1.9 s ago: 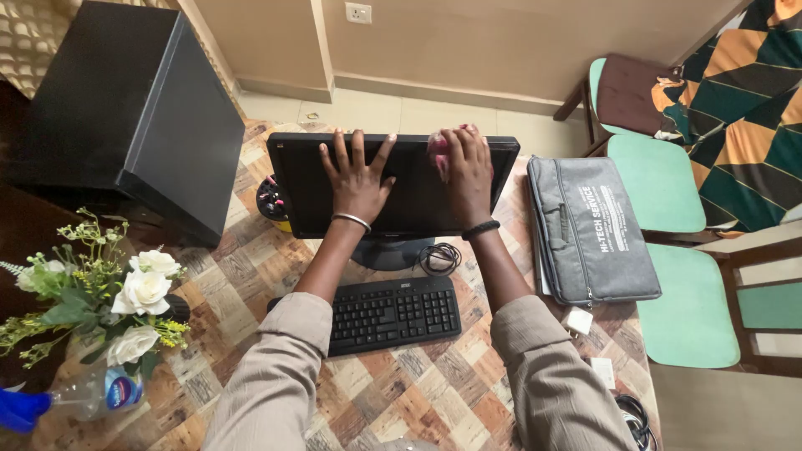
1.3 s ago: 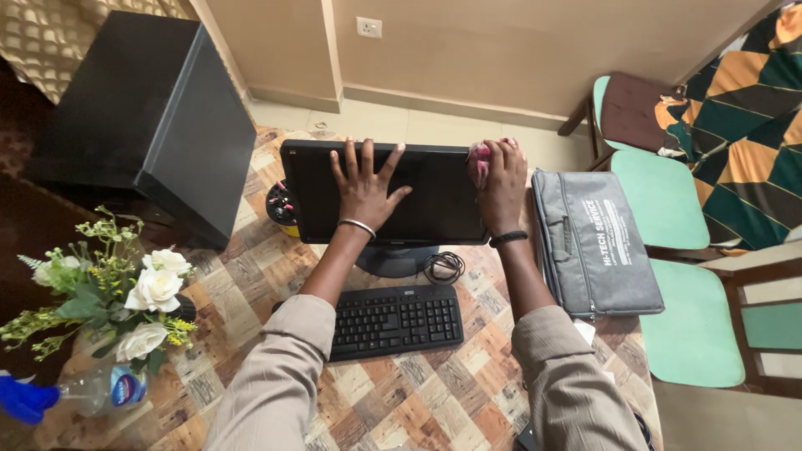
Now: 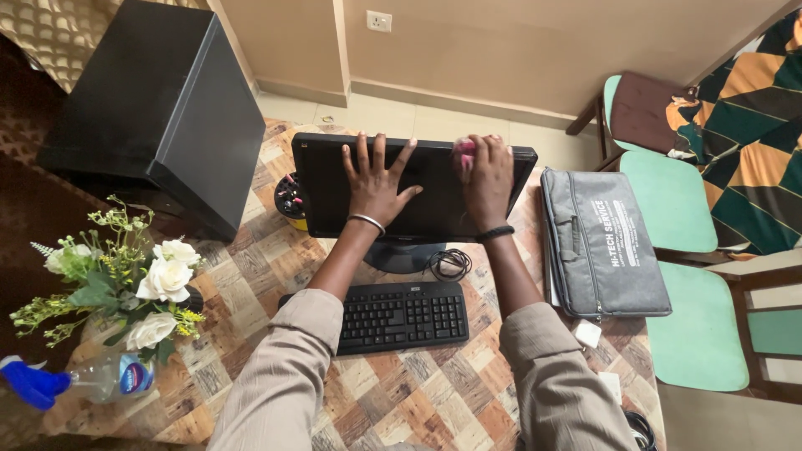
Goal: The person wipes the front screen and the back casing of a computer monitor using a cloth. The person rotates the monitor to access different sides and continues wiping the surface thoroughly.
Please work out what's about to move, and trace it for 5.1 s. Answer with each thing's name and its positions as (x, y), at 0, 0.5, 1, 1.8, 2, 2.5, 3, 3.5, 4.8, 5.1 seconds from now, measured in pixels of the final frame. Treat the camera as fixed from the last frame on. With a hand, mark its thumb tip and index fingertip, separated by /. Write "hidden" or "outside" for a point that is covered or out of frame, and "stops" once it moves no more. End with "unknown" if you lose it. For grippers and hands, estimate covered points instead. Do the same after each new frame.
pink patterned cloth: (469, 155) (424, 152) (430, 147) (441, 168) (429, 166) (438, 153) (428, 161) (430, 162) (398, 158) (396, 157)
left hand: (421, 190)/(413, 139) (426, 180)/(423, 138) (428, 172)/(448, 148) (420, 161)/(434, 143) (416, 170)/(420, 142) (449, 182)/(456, 149) (438, 171)/(433, 139) (440, 182)/(430, 141) (393, 161)/(398, 136) (396, 165)/(397, 137)
right hand: (466, 157)/(474, 137) (425, 159)/(426, 134) (432, 157)/(434, 131) (465, 169)/(468, 142) (457, 176)/(466, 142) (452, 179)/(465, 145) (455, 179)/(466, 142) (445, 176)/(460, 141) (454, 175)/(468, 144) (427, 178)/(434, 142)

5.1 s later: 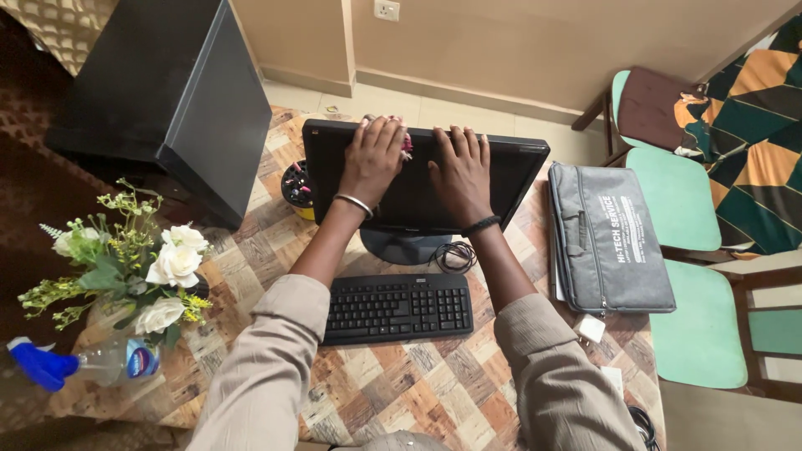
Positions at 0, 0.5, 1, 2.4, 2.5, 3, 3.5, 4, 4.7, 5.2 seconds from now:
pink patterned cloth: (401, 143) (384, 138) (398, 135) (381, 137) (385, 137) (356, 132) (338, 130) (340, 132) (323, 140) (323, 141)
left hand: (401, 152)/(402, 123) (387, 146)/(383, 118) (400, 152)/(401, 122) (384, 149)/(380, 120) (387, 147)/(385, 121) (361, 141)/(352, 114) (344, 143)/(333, 111) (350, 143)/(335, 112) (343, 167)/(330, 139) (345, 164)/(331, 140)
right hand: (432, 165)/(440, 128) (428, 169)/(432, 127) (418, 173)/(430, 128) (425, 174)/(432, 131) (427, 173)/(434, 131) (419, 170)/(432, 131) (419, 167)/(432, 129) (432, 156)/(435, 128) (439, 145)/(435, 123) (437, 144)/(434, 120)

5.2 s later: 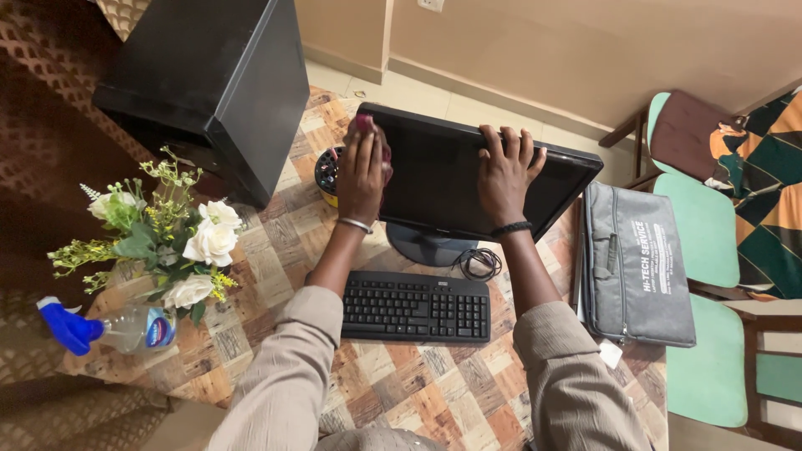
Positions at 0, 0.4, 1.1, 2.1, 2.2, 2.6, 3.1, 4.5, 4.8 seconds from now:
pink patterned cloth: (368, 135) (366, 164) (378, 123) (379, 143) (377, 148) (372, 170) (373, 178) (434, 140) (388, 141)
left hand: (386, 161)/(377, 136) (382, 184)/(375, 159) (395, 144)/(389, 113) (392, 165)/(388, 136) (391, 172)/(387, 145) (384, 192)/(381, 167) (386, 201)/(383, 176) (441, 169)/(447, 143) (401, 159)/(395, 134)
right hand: (483, 154)/(485, 129) (491, 141)/(486, 118) (498, 130)/(487, 110) (500, 128)/(489, 107) (500, 128)/(489, 107) (497, 129)/(487, 108) (498, 132)/(485, 112) (503, 161)/(484, 128) (500, 159)/(482, 128)

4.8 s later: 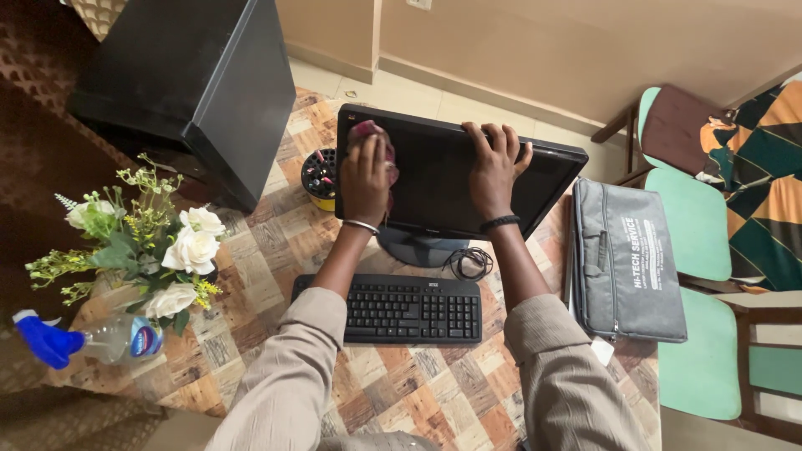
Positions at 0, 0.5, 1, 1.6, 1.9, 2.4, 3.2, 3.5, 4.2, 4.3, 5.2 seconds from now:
pink patterned cloth: (373, 142) (404, 169) (413, 174) (423, 179) (430, 188) (430, 164) (449, 145) (487, 137) (506, 134) (490, 131) (466, 125)
left hand: (387, 159)/(380, 135) (413, 199)/(417, 173) (422, 199)/(423, 173) (417, 200)/(425, 174) (399, 142)/(418, 125) (405, 123)/(418, 112) (409, 110)/(421, 101) (402, 103)/(418, 95) stops
right hand: (487, 157)/(467, 126) (483, 159)/(468, 128) (435, 200)/(444, 169) (435, 208)/(434, 183) (441, 197)/(447, 174) (414, 196)/(420, 170) (449, 178)/(438, 149) (478, 171)/(474, 136) (493, 168)/(492, 132) (482, 162)/(477, 128) (452, 155)/(452, 124)

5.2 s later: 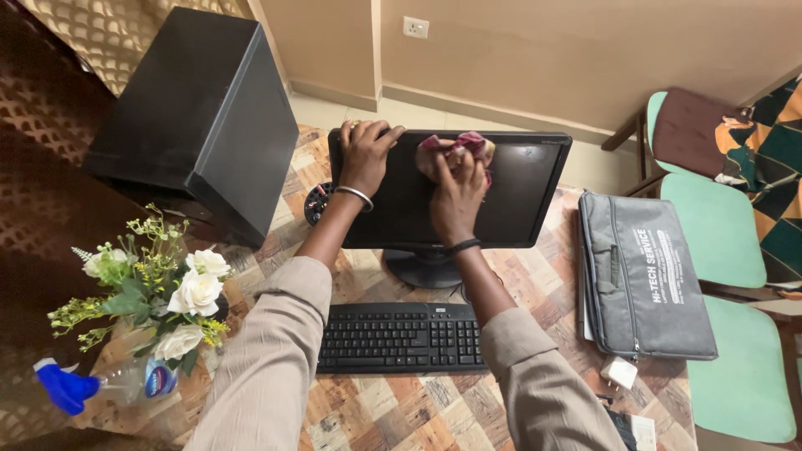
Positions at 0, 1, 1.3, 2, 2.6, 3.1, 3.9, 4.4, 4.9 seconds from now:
pink patterned cloth: (455, 154) (508, 153) (480, 152) (521, 149) (512, 178) (519, 166) (533, 148) (524, 194) (535, 170)
right hand: (444, 184)/(441, 154) (491, 182)/(493, 152) (475, 180)/(468, 150) (511, 175)/(513, 147) (500, 202)/(504, 180) (508, 191)/(509, 167) (531, 169)/(526, 146) (516, 212)/(517, 194) (525, 188)/(526, 170)

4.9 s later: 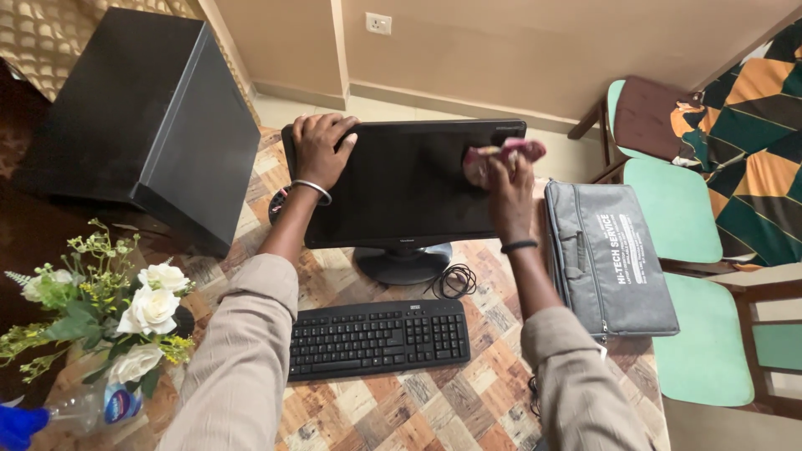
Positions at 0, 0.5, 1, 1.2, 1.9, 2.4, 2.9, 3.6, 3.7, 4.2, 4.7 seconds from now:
pink patterned cloth: (501, 160) (492, 207) (447, 221) (447, 218) (481, 201) (437, 229) (459, 214) (447, 202) (454, 192) (416, 209) (396, 217)
right hand: (493, 179)/(493, 160) (485, 218)/(486, 202) (447, 242)/(440, 217) (453, 237)/(443, 212) (478, 224)/(483, 192) (433, 247)/(437, 223) (453, 231)/(456, 208) (445, 215)/(446, 194) (449, 206)/(454, 182) (417, 230)/(407, 208) (393, 238)/(377, 215)

